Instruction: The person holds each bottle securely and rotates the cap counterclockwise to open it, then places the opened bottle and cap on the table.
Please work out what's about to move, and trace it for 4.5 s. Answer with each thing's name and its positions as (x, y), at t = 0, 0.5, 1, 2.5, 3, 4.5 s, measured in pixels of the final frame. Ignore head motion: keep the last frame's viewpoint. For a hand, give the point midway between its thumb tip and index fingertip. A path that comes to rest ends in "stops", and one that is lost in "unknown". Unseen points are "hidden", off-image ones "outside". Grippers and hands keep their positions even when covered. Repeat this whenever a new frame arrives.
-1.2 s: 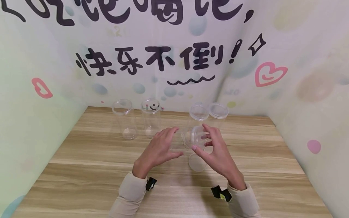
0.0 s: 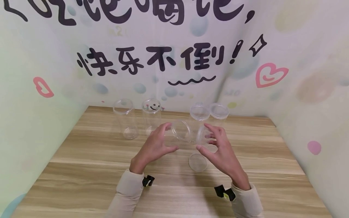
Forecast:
clear plastic jar: (174, 136) (173, 132) (170, 126) (166, 123) stops
clear round screw lid: (203, 136) (209, 139) (211, 141) (216, 148) (216, 151) (213, 161)
left hand: (174, 135) (175, 130) (170, 124) (179, 135) (187, 130) (195, 124)
right hand: (200, 136) (205, 138) (207, 140) (212, 146) (211, 149) (209, 160)

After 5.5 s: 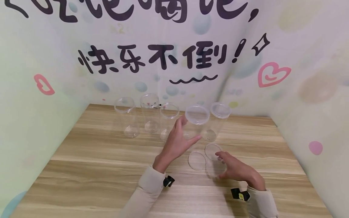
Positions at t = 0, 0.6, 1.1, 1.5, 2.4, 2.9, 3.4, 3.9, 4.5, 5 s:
clear round screw lid: (216, 167) (211, 168) stops
clear plastic jar: (193, 128) (184, 126) (186, 128) (187, 131) (191, 138) (193, 140) (193, 140) (190, 143) stops
clear round screw lid: (197, 114) (189, 112) (192, 116) (196, 120) (207, 131) (209, 137) (209, 138) (206, 140) stops
left hand: (192, 127) (184, 125) (186, 127) (189, 131) (194, 138) (195, 140) (195, 142) (193, 145) (191, 144) (191, 142)
right hand: (215, 166) (211, 169) (210, 168) (210, 153) (207, 132) (209, 133) (207, 135) (204, 140) (202, 139) (206, 137)

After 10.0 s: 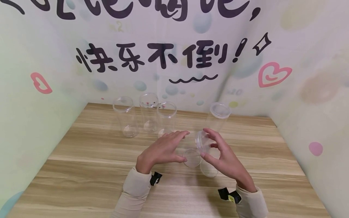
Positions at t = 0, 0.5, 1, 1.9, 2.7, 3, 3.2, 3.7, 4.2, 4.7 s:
right hand: (201, 141) (207, 135) (204, 137) (202, 140) (204, 142) (203, 144) (202, 141) (207, 135) (204, 137) (204, 138)

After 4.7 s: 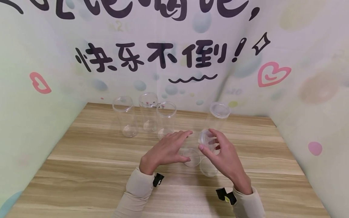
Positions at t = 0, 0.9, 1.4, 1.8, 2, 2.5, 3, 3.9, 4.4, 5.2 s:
clear plastic jar: (189, 143) (187, 142) (184, 140) (181, 138) (178, 138) (170, 134) (161, 133) (156, 132) (159, 130) (159, 130)
clear round screw lid: (206, 140) (206, 139) (210, 137) (211, 138) (211, 138) (212, 138) (213, 138) (215, 138) (217, 140) (221, 145)
left hand: (191, 146) (189, 145) (186, 142) (183, 140) (181, 139) (172, 134) (161, 138) (154, 131) (144, 154) (193, 131)
right hand: (204, 138) (205, 137) (207, 136) (209, 136) (208, 136) (209, 136) (209, 136) (211, 137) (214, 138) (217, 142)

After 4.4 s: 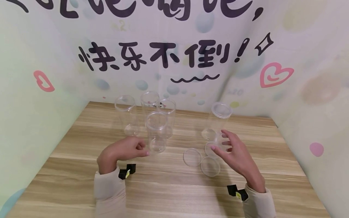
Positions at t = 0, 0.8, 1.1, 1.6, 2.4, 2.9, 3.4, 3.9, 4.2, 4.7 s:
clear round screw lid: (219, 140) (223, 145) (227, 147) (227, 152) (228, 157) stops
clear plastic jar: (215, 122) (215, 122) (215, 122) (215, 122) (217, 123) (217, 122) (218, 120) (204, 132) (194, 141) (179, 148)
clear round screw lid: (221, 110) (221, 110) (221, 110) (221, 110) (222, 109) (222, 108) (226, 105) (211, 115) (199, 125) (186, 133)
left hand: (146, 153) (194, 131) (200, 125) (205, 119) (217, 117) (217, 115) (220, 113) (207, 124) (196, 134) (183, 142)
right hand: (216, 138) (219, 142) (221, 144) (222, 149) (223, 155) stops

